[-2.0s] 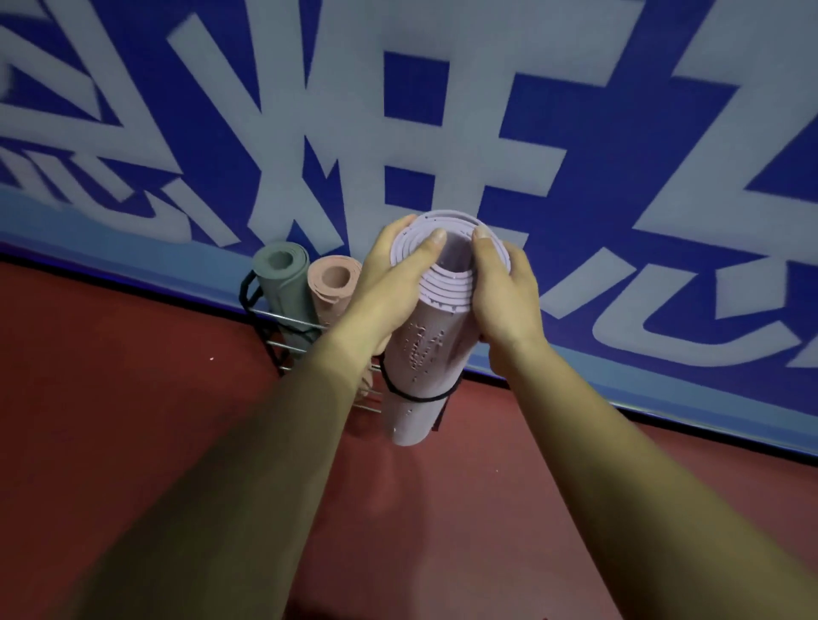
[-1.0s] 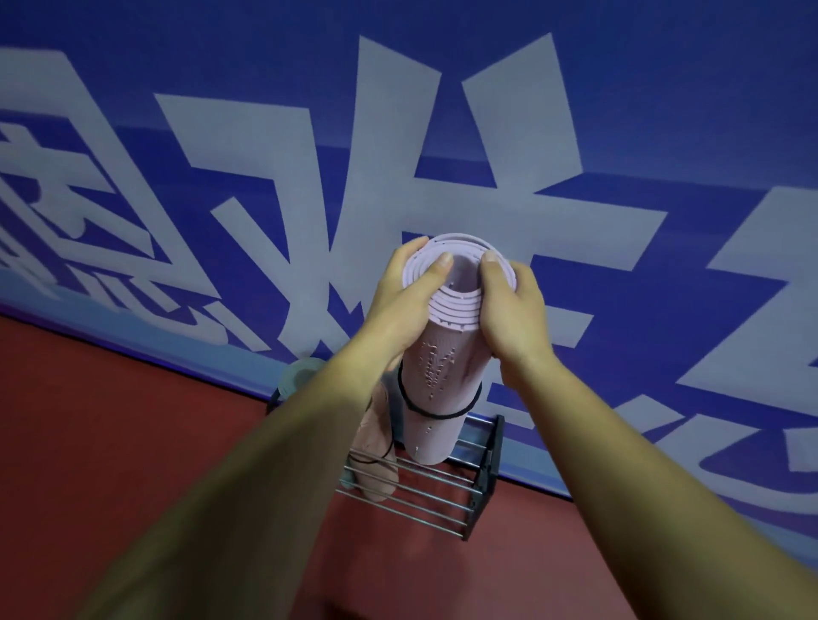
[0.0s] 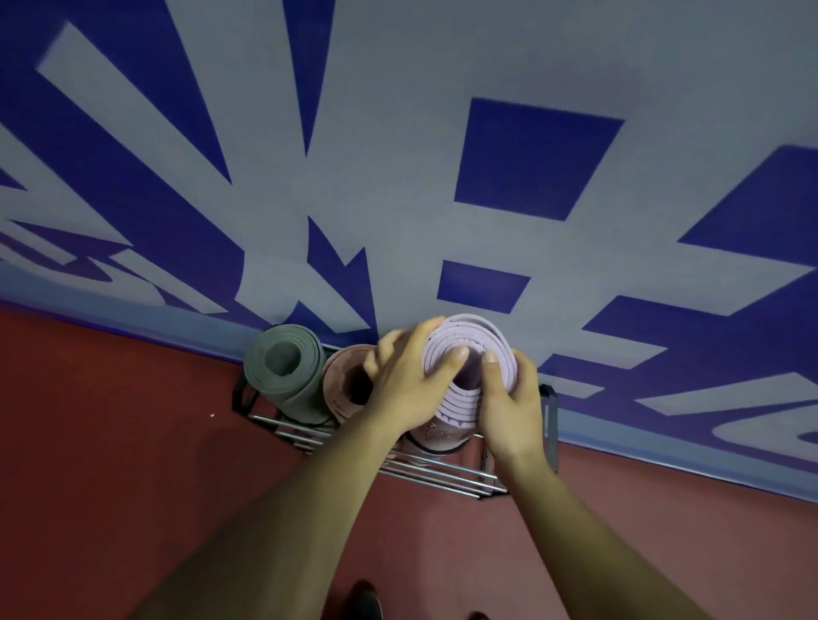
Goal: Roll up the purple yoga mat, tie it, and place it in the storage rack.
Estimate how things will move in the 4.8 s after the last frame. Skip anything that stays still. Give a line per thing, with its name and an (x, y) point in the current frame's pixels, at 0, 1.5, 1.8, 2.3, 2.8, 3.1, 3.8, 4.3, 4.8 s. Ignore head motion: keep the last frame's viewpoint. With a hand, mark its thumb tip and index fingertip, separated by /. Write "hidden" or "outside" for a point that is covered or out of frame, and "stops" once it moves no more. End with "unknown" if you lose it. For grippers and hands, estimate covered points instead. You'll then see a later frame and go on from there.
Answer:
purple yoga mat: (458, 381) (441, 419) (426, 400) (440, 415) (436, 419) (431, 418) (432, 416) (426, 407) (418, 393)
left hand: (461, 350)/(444, 319) (433, 394)/(425, 364) (414, 381)/(409, 363) (396, 377)/(400, 357) (405, 374)/(412, 351) (406, 375)/(410, 349) (423, 401)/(413, 363) (397, 372)/(404, 349) (395, 382)/(396, 365)
right hand: (492, 352)/(497, 346) (450, 389)/(467, 368) (434, 378)/(447, 361) (454, 384)/(460, 368) (437, 385)/(473, 370) (429, 388)/(462, 368) (444, 381)/(469, 371) (431, 380)/(449, 359) (419, 372)/(435, 358)

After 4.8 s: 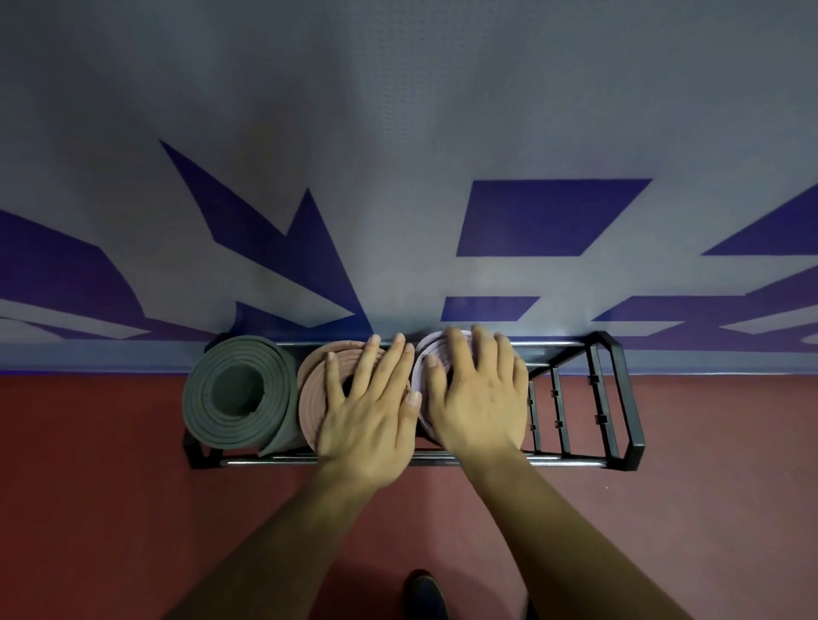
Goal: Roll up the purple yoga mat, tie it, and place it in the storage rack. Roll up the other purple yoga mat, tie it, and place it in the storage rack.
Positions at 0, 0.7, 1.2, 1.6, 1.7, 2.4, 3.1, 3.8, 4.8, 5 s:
purple yoga mat: (432, 371) (428, 377) (454, 398) stops
left hand: (409, 385)/(403, 353) (405, 369)/(401, 341) (423, 380)/(416, 350) (547, 397)/(542, 328) (612, 444)/(600, 357) unknown
right hand: (437, 360)/(453, 331) (430, 368)/(441, 343) (452, 359)/(461, 321) (575, 395)/(581, 336) (659, 431)/(656, 356) unknown

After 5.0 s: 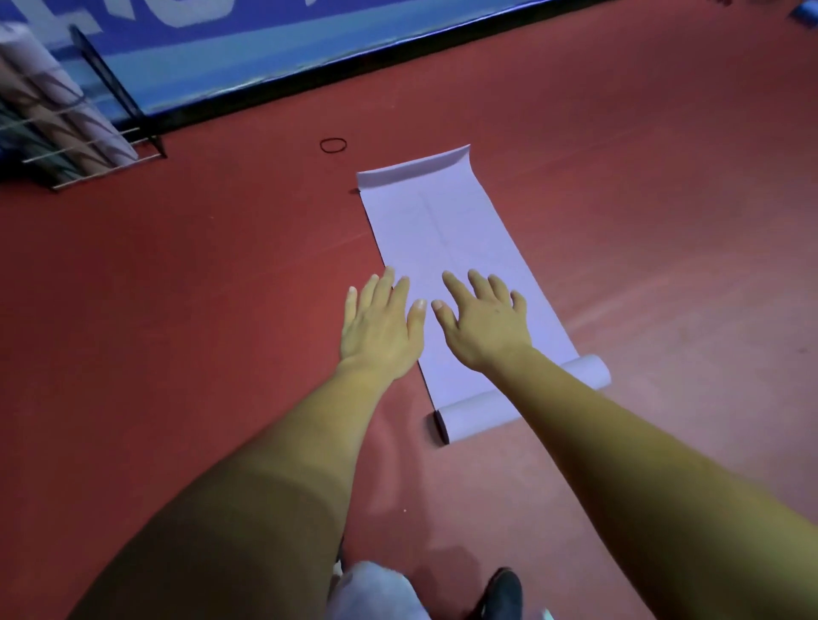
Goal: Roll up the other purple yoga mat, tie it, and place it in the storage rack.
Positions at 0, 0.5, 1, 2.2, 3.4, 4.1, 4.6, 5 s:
purple yoga mat: (460, 281) (460, 281) (460, 281) (466, 313) (481, 363) (483, 362) (485, 367) (486, 376)
left hand: (415, 299)/(400, 274) (510, 315)/(491, 294) (558, 345)/(535, 330) (537, 424)/(518, 413) (559, 478)/(546, 470) (574, 527)/(562, 514) (576, 541)/(562, 525) (574, 540)/(561, 525)
right hand: (439, 302)/(449, 272) (533, 310)/(533, 286) (579, 339)/(567, 318) (539, 431)/(538, 416) (571, 485)/(565, 474) (588, 534)/(580, 512) (591, 543)/(583, 522) (588, 538)/(581, 523)

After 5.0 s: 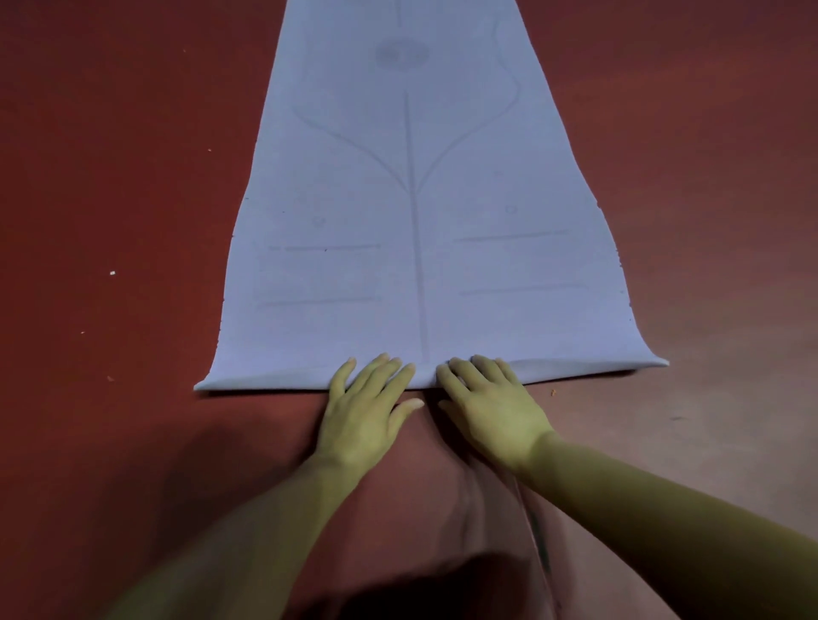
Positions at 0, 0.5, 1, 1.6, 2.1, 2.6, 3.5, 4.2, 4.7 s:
purple yoga mat: (413, 194) (413, 208) (413, 206) (415, 198) (415, 196) (412, 187) (413, 182) (411, 179) (411, 175)
left hand: (412, 393)/(402, 363) (416, 384)/(404, 367) (416, 354)/(397, 357) (419, 352)/(404, 343) (414, 338)/(406, 328) (409, 333)/(399, 322) (408, 318)/(397, 302) (410, 304)/(401, 292) (407, 296)/(398, 283)
right hand: (450, 399)/(451, 373) (452, 384)/(454, 379) (449, 352)/(454, 351) (439, 346)/(444, 341) (438, 347)/(443, 332) (433, 341)/(440, 319) (439, 317)/(441, 304) (432, 303)/(433, 290) (430, 296)/(433, 283)

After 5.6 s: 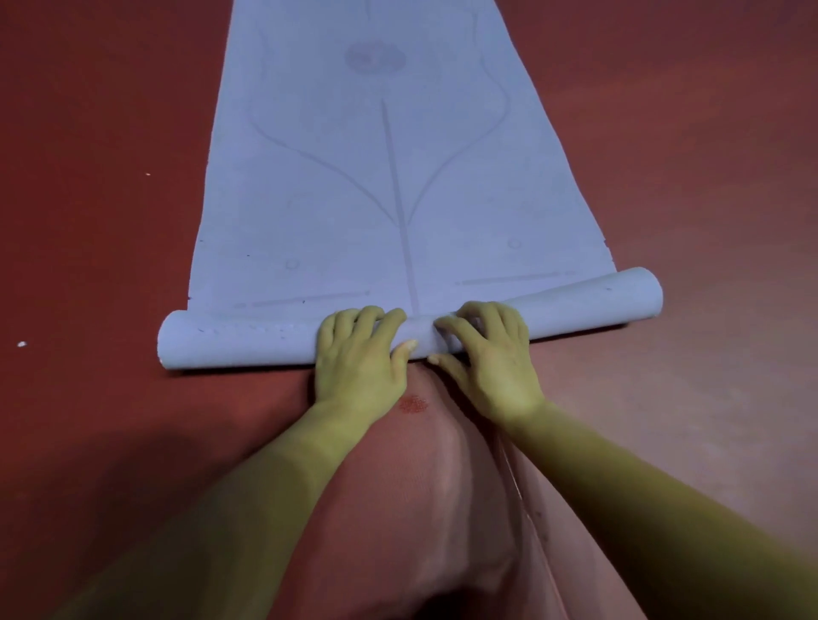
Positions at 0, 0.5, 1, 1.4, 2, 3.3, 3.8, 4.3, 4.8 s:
purple yoga mat: (400, 196) (386, 156) (391, 159) (392, 148) (390, 143) (385, 134) (382, 127) (383, 125) (382, 120)
left hand: (403, 340)/(391, 318) (396, 327)/(391, 309) (399, 329)/(390, 298) (394, 314)/(385, 287) (398, 300)/(382, 277) (388, 267)/(380, 246) (389, 249)/(377, 236) (386, 244)/(380, 225) (380, 232)/(374, 211)
right hand: (431, 348)/(446, 323) (429, 337)/(439, 306) (426, 321)/(438, 300) (429, 318)/(442, 286) (422, 305)/(434, 276) (415, 272)/(423, 248) (401, 265)/(418, 236) (401, 249)/(416, 214) (408, 230)/(421, 200)

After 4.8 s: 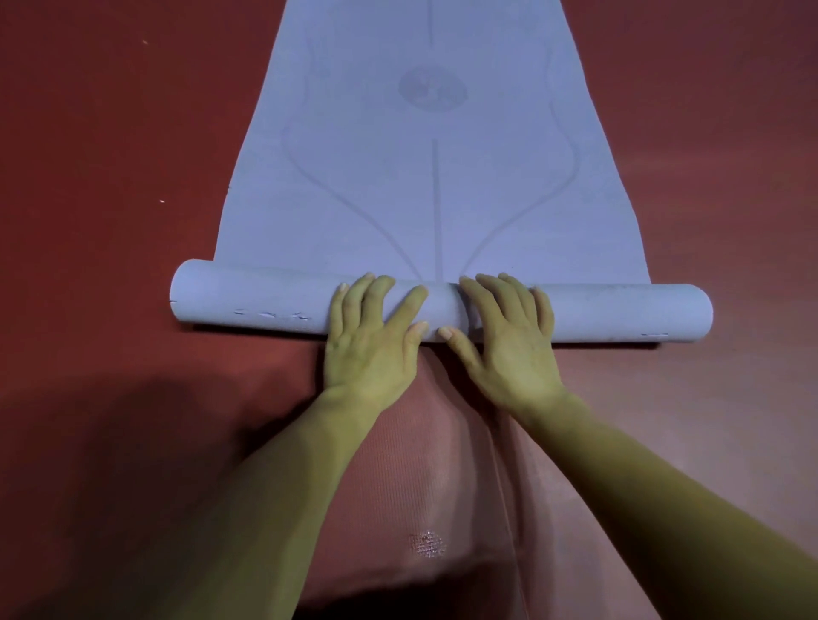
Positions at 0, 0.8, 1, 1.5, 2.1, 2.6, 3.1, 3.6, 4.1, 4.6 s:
purple yoga mat: (436, 189) (441, 172) (442, 154) (453, 123) (449, 114) (448, 108) (449, 101) (447, 99) (444, 87) (444, 81)
left hand: (414, 318)/(410, 288) (415, 291)/(412, 257) (412, 288)/(412, 251) (415, 265)/(414, 232) (414, 241)/(415, 214) (430, 221)/(424, 204) (446, 223)/(436, 197) (449, 217)/(438, 182) (446, 189)/(436, 159) (446, 182)/(435, 156)
right hand: (448, 324)/(468, 284) (452, 295)/(467, 264) (454, 278)/(465, 253) (453, 260)/(465, 235) (457, 251)/(470, 223) (467, 246)/(480, 215) (469, 226)/(486, 190) (469, 210)/(481, 180) (470, 194)/(482, 170) (472, 183)/(482, 153)

